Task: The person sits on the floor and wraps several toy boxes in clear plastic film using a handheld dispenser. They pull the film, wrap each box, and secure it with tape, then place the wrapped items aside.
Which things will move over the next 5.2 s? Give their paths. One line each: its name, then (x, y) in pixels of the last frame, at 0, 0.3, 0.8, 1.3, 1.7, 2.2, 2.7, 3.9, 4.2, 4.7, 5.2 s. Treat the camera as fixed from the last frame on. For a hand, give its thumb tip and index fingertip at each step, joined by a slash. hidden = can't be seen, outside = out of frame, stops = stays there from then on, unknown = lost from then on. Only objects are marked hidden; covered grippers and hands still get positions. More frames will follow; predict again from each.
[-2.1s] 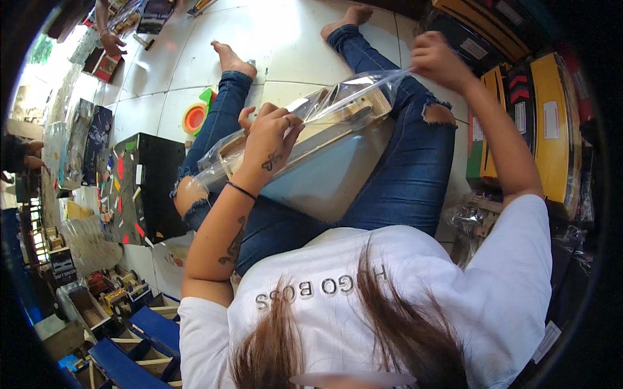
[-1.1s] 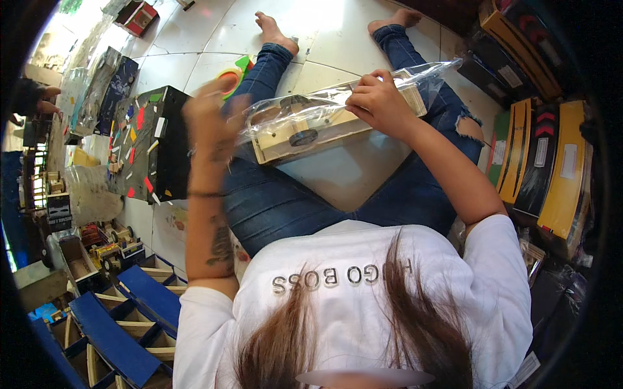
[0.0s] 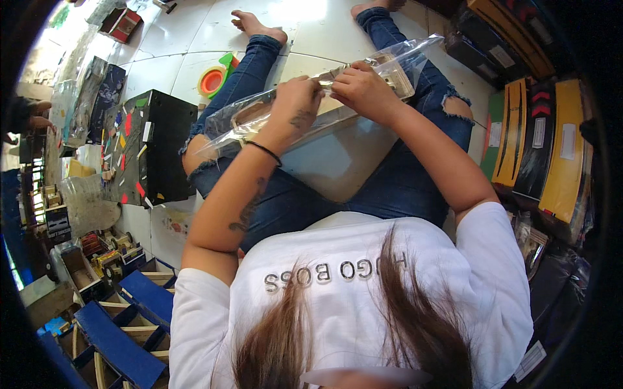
green and orange tape dispenser: hidden hidden hidden (450, 31) (343, 48) (340, 40) (364, 59) (364, 86) (398, 178) (343, 22) (341, 45)
left hand: (320, 93)/(321, 90) (325, 95)/(322, 93) (328, 87)/(319, 94) (332, 88)/(324, 94) (331, 94)/(331, 95) (334, 96)/(334, 99) (333, 87)/(330, 93) (337, 89)/(335, 93) (336, 81)/(331, 87) (335, 87)/(329, 92) (335, 87)/(330, 92)
right hand: (335, 100)/(332, 89) (340, 93)/(336, 88) (444, 149)/(454, 148) (472, 35)/(481, 20) (334, 33)/(342, 29) (329, 32)/(335, 33) (367, 39)/(361, 22) (363, 73)/(356, 53) (407, 176)/(404, 143) (341, 6)/(337, 0) (337, 30)/(334, 21)

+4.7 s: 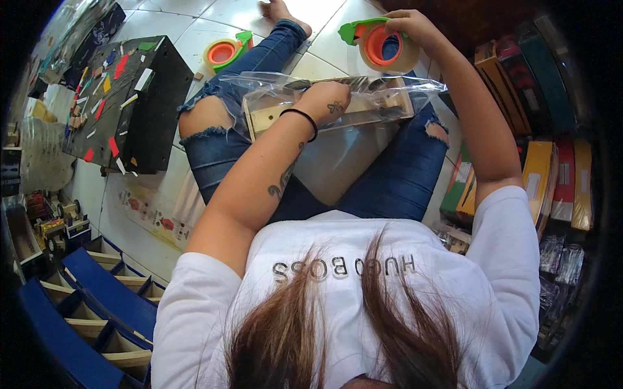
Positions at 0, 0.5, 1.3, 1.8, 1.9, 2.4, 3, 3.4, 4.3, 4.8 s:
yellow wooden toy bus in clear plastic wrap: (329, 105) (327, 106) (327, 106) (329, 101) (329, 103) (329, 102) (328, 109) (323, 90) (394, 171) (403, 197)
green and orange tape dispenser: (382, 44) (370, 62) (379, 102) (376, 190) (366, 179) (458, 163) (432, 172) stops
left hand: (348, 97)/(339, 100) (349, 97)/(340, 100) (346, 96)/(342, 97) (346, 91)/(339, 92) (346, 90)/(338, 92) (340, 90)/(332, 90) (352, 78)/(338, 88) (332, 29)/(325, 50) (344, 109)/(330, 68) (485, 140)/(487, 119)
right hand: (385, 31)/(379, 23) (371, 48)/(367, 39) (382, 98)/(386, 79) (380, 197)/(385, 167) (369, 188)/(374, 159) (463, 176)/(477, 163) (412, 145)/(428, 134) (387, 60)/(384, 55) (430, 97)/(440, 57) (419, 177)/(432, 114)

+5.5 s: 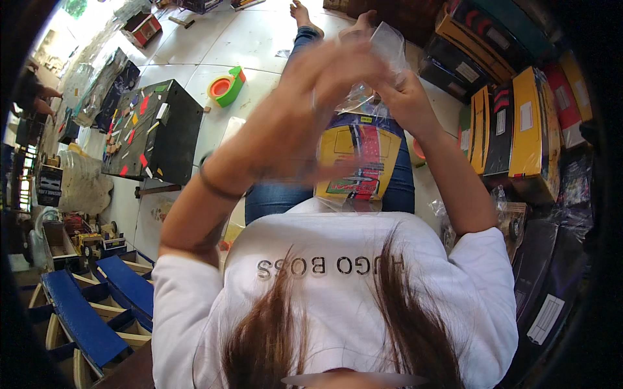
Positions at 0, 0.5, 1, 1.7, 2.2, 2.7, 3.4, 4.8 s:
yellow wooden toy bus in clear plastic wrap: (357, 146) (353, 144) (358, 136) (363, 77) (359, 86) (360, 86) (364, 80) (352, 75)
green and orange tape dispenser: (419, 150) (419, 150) (419, 150) (448, 88) (332, 11) (436, 66) (406, 128) (410, 117)
left hand: (356, 144)/(381, 72) (344, 171)/(359, 139) (347, 166)/(378, 133) (359, 99)/(381, 64) (366, 115)/(380, 71) (362, 137)/(374, 85) (361, 146)/(336, 48) (326, 81)/(301, 58)
right hand: (364, 79)/(351, 79) (367, 122)/(352, 102) (361, 193)/(356, 167) (461, 85)/(454, 84) (341, 26)/(300, 21) (484, 102)/(462, 73) (408, 132)/(409, 123) outside

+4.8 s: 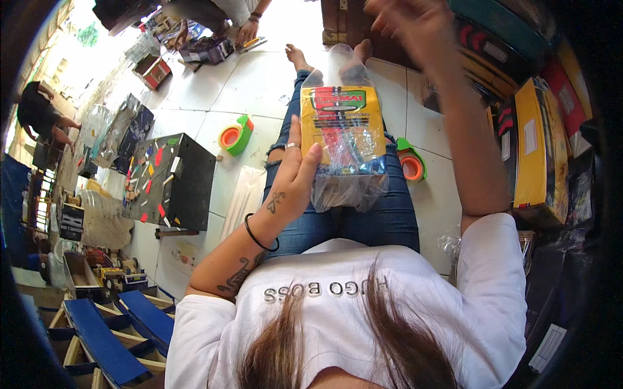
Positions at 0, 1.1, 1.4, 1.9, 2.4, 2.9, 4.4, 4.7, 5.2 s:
yellow wooden toy bus in clear plastic wrap: (343, 134) (344, 143) (343, 139) (347, 157) (341, 152) (345, 148) (339, 127) (277, 142) (296, 171)
green and orange tape dispenser: (410, 162) (410, 162) (414, 164) (284, 118) (326, 116) (431, 149) hidden hidden (417, 168)
left hand: (315, 147)/(294, 120) (360, 183)/(360, 127) (350, 181)/(355, 142) (354, 184)/(356, 142) (350, 185)/(357, 148) (342, 191)/(351, 161) (318, 154)/(276, 104) (366, 193)/(352, 150) (164, 245)/(227, 246)
right hand: (372, 25)/(369, 5) (430, 133)/(443, 119) (417, 165)/(429, 158) (315, 113)/(275, 89) (397, 113)/(342, 99) (458, 169)/(440, 147) (385, 64)/(336, 82) (301, 79)/(298, 96) (317, 173)/(298, 145)

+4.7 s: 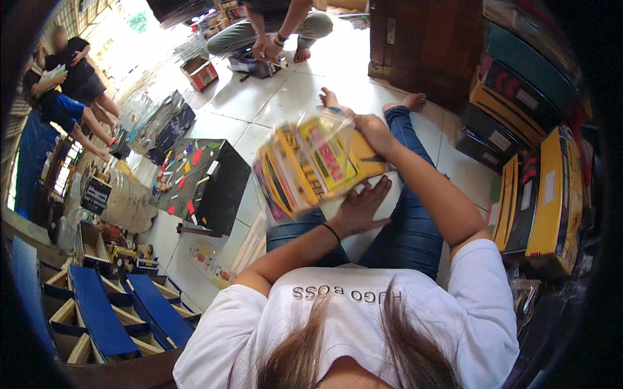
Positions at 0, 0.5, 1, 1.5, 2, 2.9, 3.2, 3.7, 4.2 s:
yellow wooden toy bus in clear plastic wrap: (316, 165) (329, 196) (329, 198) (361, 200) (361, 204) stops
left hand: (390, 226)/(383, 184) (202, 239)/(261, 251) (311, 156)/(327, 168) (330, 205)/(323, 171) (344, 223)/(345, 214) (345, 218)/(338, 202) (341, 223)/(337, 219) (338, 223)/(338, 218) (351, 224)/(347, 210)
right hand: (347, 110)/(341, 125) (349, 201)/(335, 172) (379, 180)/(369, 179) (389, 213)/(393, 181) (382, 229)/(388, 214) (387, 229)/(389, 215) (387, 229)/(391, 219) (387, 226)/(388, 221) (378, 216)/(378, 211)

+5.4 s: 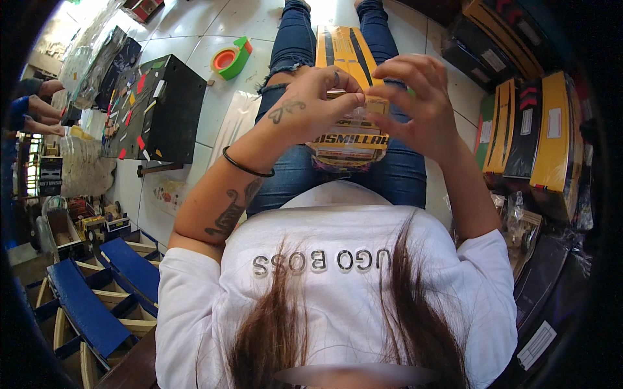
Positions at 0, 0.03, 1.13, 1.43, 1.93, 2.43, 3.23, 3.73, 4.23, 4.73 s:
left hand: (361, 100)/(354, 96) (360, 100)/(354, 98) (356, 116)/(350, 107) (354, 119)/(348, 110) (353, 116)/(348, 107) (357, 122)/(351, 110) (339, 119)/(339, 111) (351, 113)/(344, 110) (347, 121)/(347, 116) (321, 122)/(319, 117)
right hand: (369, 107)/(375, 95) (369, 109)/(375, 96) (368, 123)/(373, 108) (380, 117)/(385, 107) (367, 122)/(371, 113) (368, 127)/(370, 112) (366, 124)/(372, 115) (364, 125)/(364, 108) (368, 123)/(368, 110) (363, 127)/(367, 118)

